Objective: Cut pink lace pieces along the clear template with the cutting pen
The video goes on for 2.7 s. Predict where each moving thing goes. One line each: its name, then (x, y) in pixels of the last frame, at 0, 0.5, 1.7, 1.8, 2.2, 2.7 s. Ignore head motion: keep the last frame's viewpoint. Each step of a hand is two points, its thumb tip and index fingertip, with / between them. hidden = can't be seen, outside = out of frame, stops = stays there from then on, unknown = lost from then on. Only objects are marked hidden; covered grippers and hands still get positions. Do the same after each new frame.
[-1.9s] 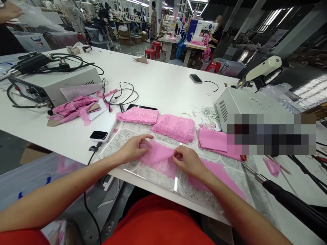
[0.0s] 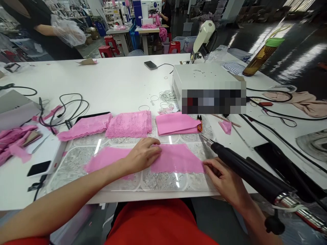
black cutting pen with metal tip: (248, 171) (248, 171) (248, 171) (248, 171) (263, 163) (323, 198)
left hand: (160, 152)/(161, 152) (178, 164)/(190, 165) (188, 177)/(202, 169) stops
right hand: (205, 166)/(203, 166) (219, 169)/(215, 166) (224, 170)/(225, 162) (225, 167)/(229, 157) (249, 155)/(257, 146) outside/(300, 177)

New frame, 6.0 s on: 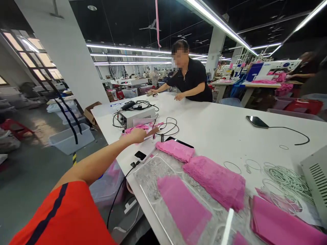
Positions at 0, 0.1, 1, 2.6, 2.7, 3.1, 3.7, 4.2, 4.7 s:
brown card pattern with pink fabric: (152, 131) (143, 138) (142, 141) stops
left hand: (147, 139)/(146, 136) (143, 143)/(143, 139) (180, 201)/(199, 212) (210, 234)/outside (213, 237)/outside (215, 238)/outside (218, 243)/outside stops

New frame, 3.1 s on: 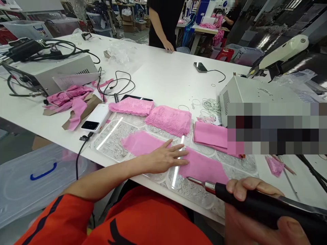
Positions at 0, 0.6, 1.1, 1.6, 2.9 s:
black cutting pen with metal tip: (273, 210) (259, 201) (256, 199) (251, 198) (223, 188)
left hand: (174, 160)/(187, 163) (175, 162)/(188, 164) (176, 162)/(189, 164) (175, 162)/(189, 164) (152, 179)/(162, 167)
right hand: (288, 223)/(259, 189) (261, 204)/(241, 179) (259, 202)/(239, 177) (251, 199)/(236, 182) (226, 192)/(210, 170)

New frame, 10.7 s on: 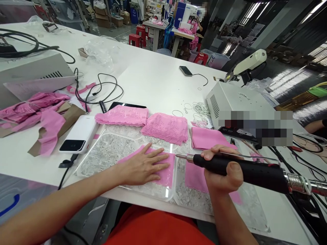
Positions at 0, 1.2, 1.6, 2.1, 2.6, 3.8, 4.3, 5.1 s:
black cutting pen with metal tip: (243, 171) (232, 167) (198, 152) (179, 145) (177, 144) (157, 163) (161, 159) (159, 160)
left hand: (161, 179)/(171, 166) (142, 167)/(151, 156) (134, 169)/(142, 159) (135, 171)/(143, 161) (136, 172)/(143, 161) (119, 167)/(121, 167) (115, 165)/(121, 165) (113, 166)/(132, 163)
right hand: (230, 163)/(221, 151) (219, 156)/(213, 148) (186, 144)/(182, 138) (169, 140)/(166, 134) (167, 139)/(165, 135) (151, 158)/(147, 148) (154, 157)/(151, 148) (154, 158)/(150, 148)

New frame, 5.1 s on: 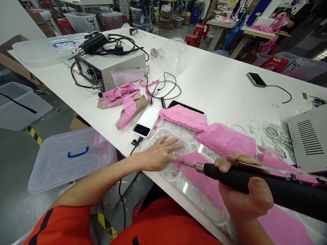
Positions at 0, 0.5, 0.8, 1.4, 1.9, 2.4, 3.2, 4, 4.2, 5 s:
black cutting pen with metal tip: (263, 184) (245, 181) (236, 178) (236, 178) (244, 172) (242, 169) (287, 179) (289, 173) (284, 173) (278, 171)
left hand: (166, 157)/(183, 161) (162, 152)/(182, 159) (163, 153)/(182, 160) (163, 152)/(181, 157) (159, 152)/(173, 160) (161, 150)/(174, 158) (172, 163)/(183, 164) stops
right hand: (254, 177)/(241, 162) (235, 173)/(225, 157) (225, 172)/(216, 157) (223, 168)/(219, 160) (227, 162)/(223, 153) (220, 159)/(219, 155) (265, 164)/(259, 157) (268, 157)/(264, 151) (265, 156)/(260, 150) (258, 157)/(253, 151)

